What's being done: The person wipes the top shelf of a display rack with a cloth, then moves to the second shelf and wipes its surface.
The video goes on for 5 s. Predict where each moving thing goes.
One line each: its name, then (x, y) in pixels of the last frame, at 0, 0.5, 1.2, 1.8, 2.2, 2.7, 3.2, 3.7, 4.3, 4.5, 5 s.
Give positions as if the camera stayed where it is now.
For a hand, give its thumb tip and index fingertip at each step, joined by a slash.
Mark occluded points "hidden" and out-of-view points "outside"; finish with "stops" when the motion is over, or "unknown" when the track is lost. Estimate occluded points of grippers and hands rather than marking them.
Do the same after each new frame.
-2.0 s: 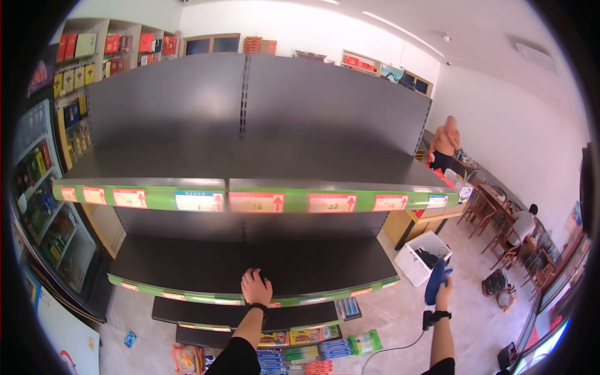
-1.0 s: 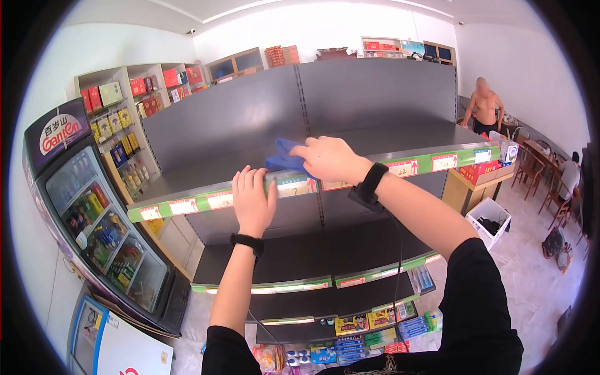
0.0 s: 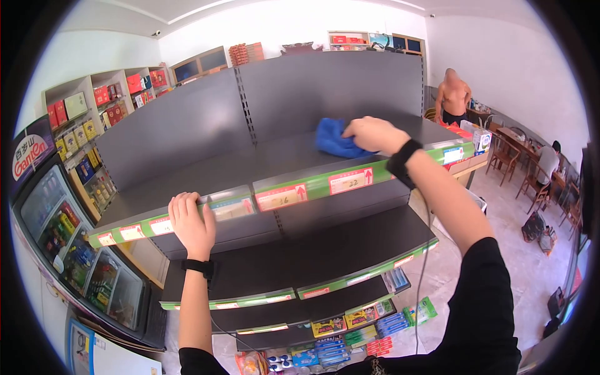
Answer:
blue cleaning cloth: (336, 139) (437, 124) (347, 142) (265, 156) (257, 144) (307, 131) (369, 121) (411, 116) (437, 120) (395, 109) (337, 145)
right hand: (359, 137)/(346, 137) (449, 124)/(443, 125) (376, 136)/(354, 131) (286, 158)/(264, 157) (268, 145)/(256, 143) (320, 136)/(310, 131) (381, 126)/(370, 122) (421, 125)/(412, 118) (436, 111)/(435, 105) (402, 103)/(398, 101) (358, 144)/(344, 140)

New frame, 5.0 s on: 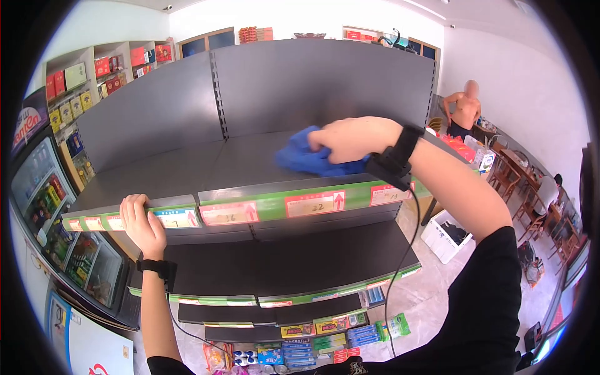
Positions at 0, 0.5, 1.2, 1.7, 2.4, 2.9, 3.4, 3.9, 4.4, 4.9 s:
blue cleaning cloth: (309, 155) (443, 146) (443, 134) (326, 145) (217, 158) (219, 147) (189, 147) (93, 182) (70, 199) (141, 179)
left hand: (152, 210)/(144, 197) (151, 210)/(145, 197) (152, 211)/(146, 198) (155, 210)/(147, 200) (78, 202)/(69, 189) (81, 203)/(69, 188) (78, 206)/(69, 190) (77, 205)/(66, 191) (77, 205)/(64, 191) (80, 215)/(71, 195)
right hand: (335, 157)/(320, 149) (460, 156)/(449, 143) (460, 131)/(454, 123) (348, 160)/(343, 146) (221, 166)/(232, 156) (205, 154)/(245, 137) (174, 164)/(199, 149) (93, 195)/(95, 184) (83, 210)/(82, 201) (149, 186)/(150, 180)

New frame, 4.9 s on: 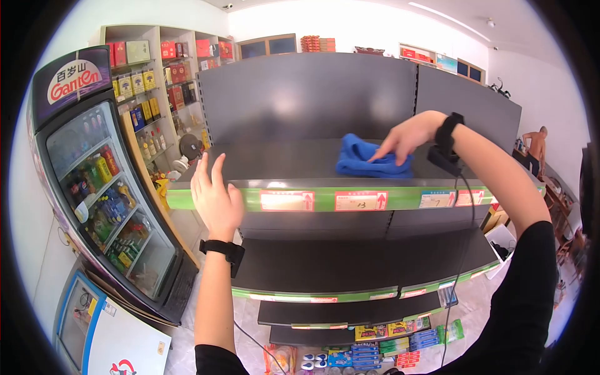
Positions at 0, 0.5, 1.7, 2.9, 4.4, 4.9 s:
blue cleaning cloth: (369, 157) (406, 148) (202, 151) (368, 159) (504, 163) (522, 167)
left hand: (227, 187)/(221, 155) (227, 188)/(226, 160) (233, 187)/(231, 172) (230, 186)/(229, 178) (297, 169)/(287, 161) (429, 186)/(427, 174)
right hand: (400, 167)/(374, 161) (422, 158)/(403, 148) (220, 155)/(203, 153) (400, 176)/(373, 163) (515, 174)/(504, 165) (530, 177)/(522, 170)

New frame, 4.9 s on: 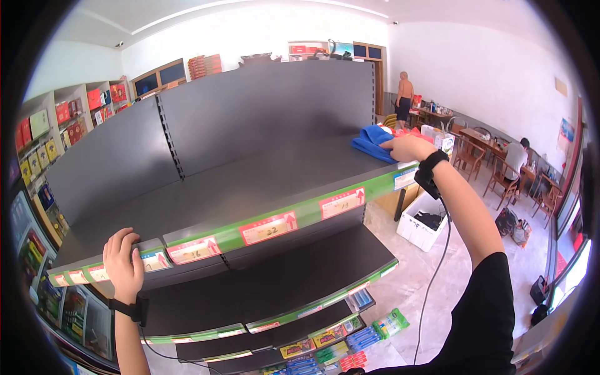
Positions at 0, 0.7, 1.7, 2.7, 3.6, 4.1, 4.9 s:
blue cleaning cloth: (375, 144) (233, 179) (254, 160) (382, 143) (242, 186) (143, 227) (137, 356)
left hand: (135, 252)/(133, 238) (135, 251)/(133, 237) (135, 250)/(136, 242) (134, 250)/(135, 242) (134, 251)/(133, 243) (144, 323)/(139, 311) (121, 349)/(117, 336)
right hand: (395, 154)/(379, 148) (266, 189)/(238, 185) (279, 167)/(258, 160) (403, 155)/(385, 146) (277, 192)/(260, 183) (172, 220)/(148, 201) outside/(176, 364)

